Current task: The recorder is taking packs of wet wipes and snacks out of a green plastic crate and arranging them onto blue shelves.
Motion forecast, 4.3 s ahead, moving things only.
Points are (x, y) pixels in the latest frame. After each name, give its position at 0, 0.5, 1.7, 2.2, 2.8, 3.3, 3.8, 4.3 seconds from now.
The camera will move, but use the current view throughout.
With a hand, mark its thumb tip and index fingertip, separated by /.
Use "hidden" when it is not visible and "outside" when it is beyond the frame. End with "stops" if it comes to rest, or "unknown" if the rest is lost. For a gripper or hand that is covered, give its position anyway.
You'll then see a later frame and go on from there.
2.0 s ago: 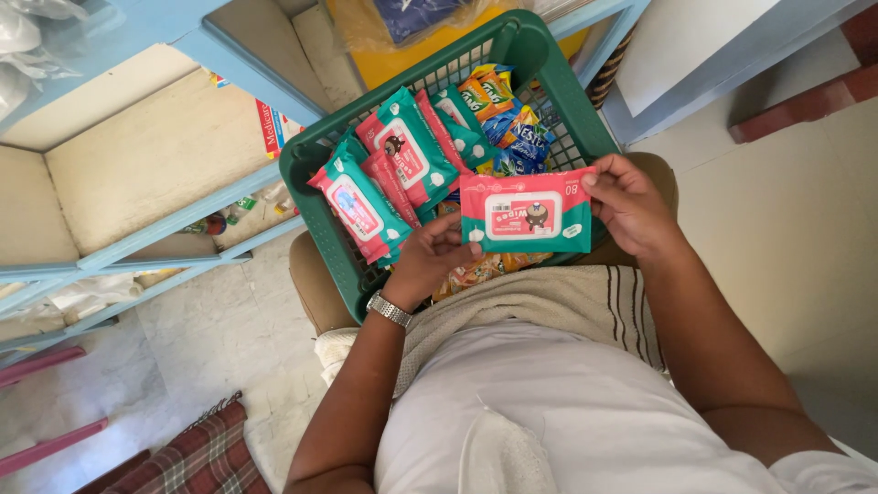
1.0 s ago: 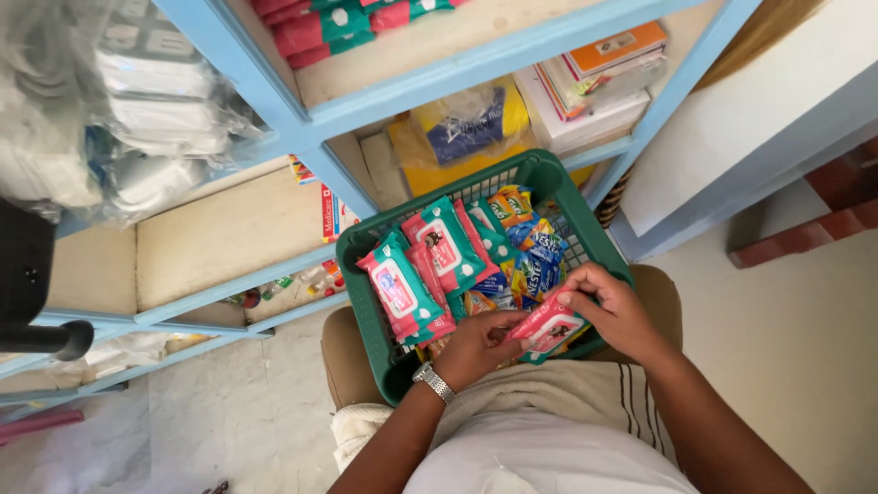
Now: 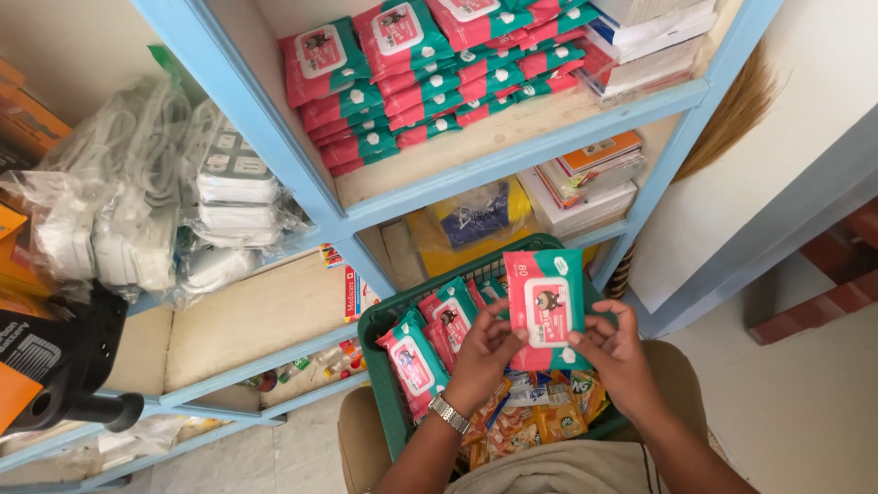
pink and teal wet wipes pack: (545, 310) (555, 212) (471, 9) (466, 4) (456, 2) outside outside outside
left hand: (524, 334)/(513, 304) (510, 267)/(517, 218) (437, 66)/(440, 47) (433, 60)/(436, 50) (428, 64)/(431, 49) (428, 60)/(425, 46) (439, 58)/(436, 44) (433, 60)/(429, 31)
right hand: (573, 337)/(592, 307) (586, 243)/(600, 226) (511, 26)/(525, 27) (494, 62)/(520, 31) (515, 49)/(519, 28) (496, 61)/(490, 14) (478, 75)/(496, 5) (472, 80)/(484, 5)

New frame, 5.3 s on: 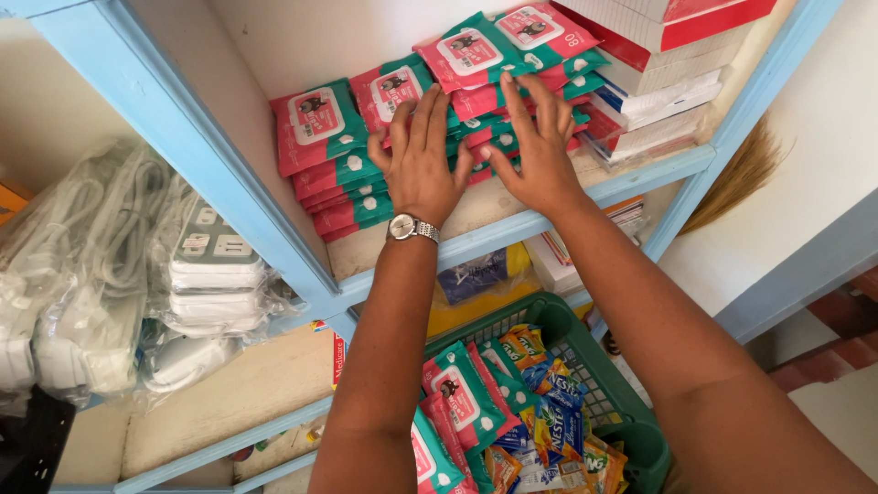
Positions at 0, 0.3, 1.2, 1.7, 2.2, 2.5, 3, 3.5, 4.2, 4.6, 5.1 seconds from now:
pink and teal wet wipes pack: (460, 397) (460, 397) (460, 397) (460, 397) (460, 397) (483, 399) (496, 413) (554, 457) (566, 476) (576, 469) (567, 439)
left hand: (465, 146)/(443, 94) (465, 150)/(455, 118) (468, 213)/(464, 200) unknown
right hand: (486, 152)/(504, 79) (491, 152)/(509, 93) (533, 206)/(527, 180) (508, 375)/(519, 334) (512, 416)/(519, 408) (520, 421)/(523, 413) (554, 443)/(559, 437) (577, 446)/(579, 422) (592, 433)/(588, 429) (599, 421)/(599, 425) (603, 417)/(595, 401)

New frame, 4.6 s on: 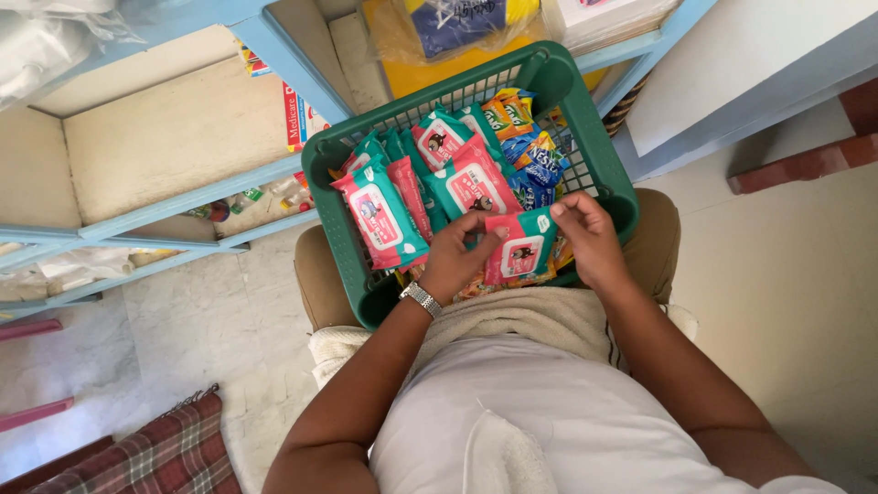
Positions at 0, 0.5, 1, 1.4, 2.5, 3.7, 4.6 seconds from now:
pink and teal wet wipes pack: (520, 248) (517, 220) (511, 208) (513, 214) (531, 216) (512, 205) (478, 78)
left hand: (500, 231)/(497, 227) (509, 240)/(500, 221) (502, 247)/(491, 198) (505, 244)/(491, 204) (484, 214)/(486, 198) (488, 235)/(461, 177) (471, 177)/(418, 69)
right hand: (557, 210)/(556, 214) (561, 203)/(557, 189) (539, 230)/(536, 200) (544, 244)/(545, 196) (591, 204)/(589, 195) (569, 232)/(566, 207) (541, 136)/(546, 97)

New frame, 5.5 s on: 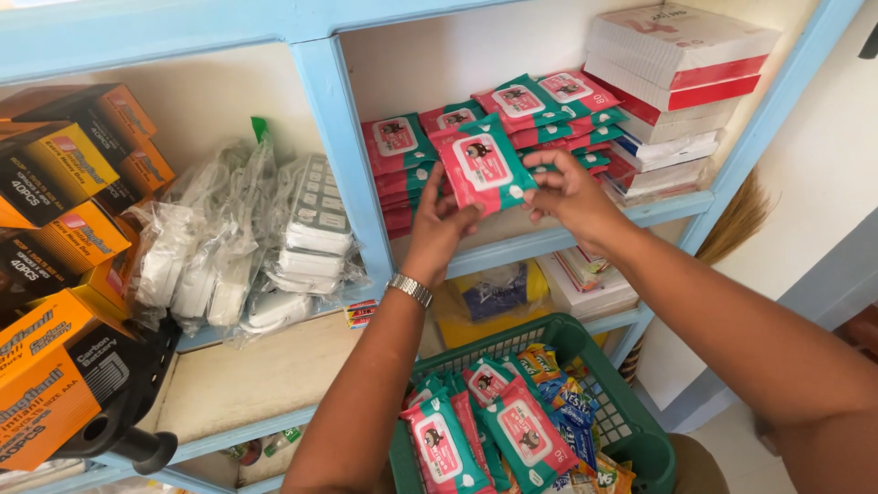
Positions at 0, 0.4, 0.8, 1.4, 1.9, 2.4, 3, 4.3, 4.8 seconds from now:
pink and teal wet wipes pack: (481, 165) (472, 141) (467, 128) (465, 116) (463, 115) hidden hidden hidden hidden
pink and teal wet wipes pack: (527, 434) (527, 434) (527, 434) (527, 434) (527, 434) (527, 434) (527, 434) (554, 471) (556, 471)
left hand: (480, 213)/(442, 165) (466, 171)/(442, 154) (463, 159)/(449, 144) (454, 146)/(450, 132) (455, 143)/(453, 129) (479, 228)/(475, 204) (489, 448)/(493, 427) (557, 486)/(533, 452) (552, 488)/(517, 449)
right hand: (529, 197)/(526, 165) (514, 165)/(512, 146) (516, 147)/(510, 134) (509, 138)/(506, 129) (509, 132)/(505, 124) (533, 180)/(544, 170) (573, 441)/(573, 416) (582, 458)/(585, 447) (583, 449)/(585, 425)

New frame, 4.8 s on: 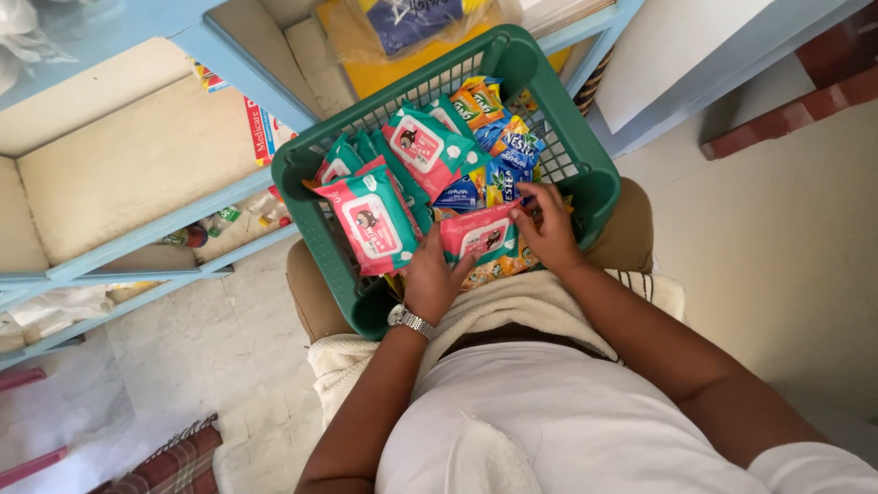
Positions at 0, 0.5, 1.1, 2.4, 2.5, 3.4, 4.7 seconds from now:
pink and teal wet wipes pack: (481, 237) (477, 238) (470, 231) (476, 202) (476, 202) (474, 138) outside
left hand: (476, 256)/(440, 223) (476, 253)/(434, 214) (475, 247)/(443, 212) (466, 255)/(457, 231) (468, 262)/(457, 230) (453, 223)/(443, 179) outside
right hand: (513, 212)/(518, 187) (511, 213)/(517, 191) (510, 243)/(516, 235) (517, 246)/(509, 216) (522, 244)/(511, 213) (539, 195)/(536, 136) outside

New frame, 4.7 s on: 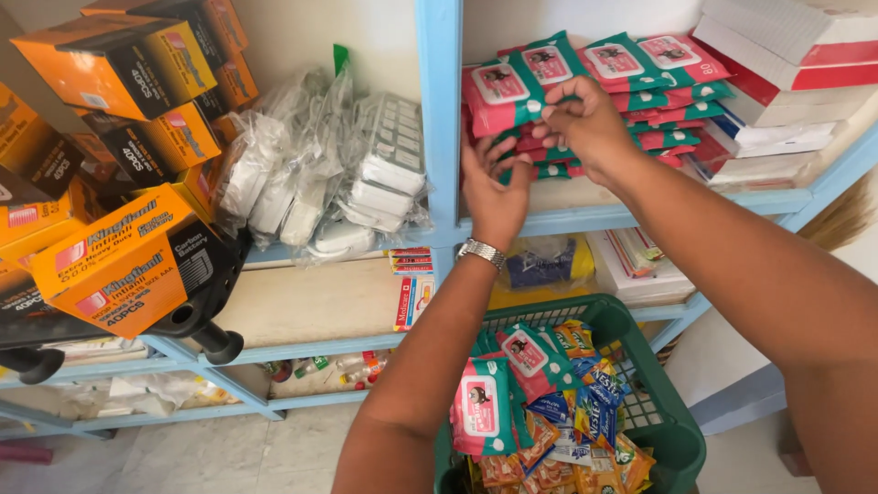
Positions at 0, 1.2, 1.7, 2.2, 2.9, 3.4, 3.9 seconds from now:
pink and teal wet wipes pack: (501, 91) (489, 92) (484, 74) (486, 77) (488, 83) hidden hidden
left hand: (519, 155)/(468, 119) (527, 172)/(482, 128) (523, 163)/(470, 116) (516, 161)/(471, 114) (521, 170)/(488, 121) (535, 184)/(510, 151) unknown
right hand: (547, 113)/(554, 98) (529, 124)/(512, 111) (514, 113)/(494, 99) (492, 137)/(481, 96) (513, 166)/(496, 106) (551, 302)/(562, 259) (611, 416)/(626, 377)

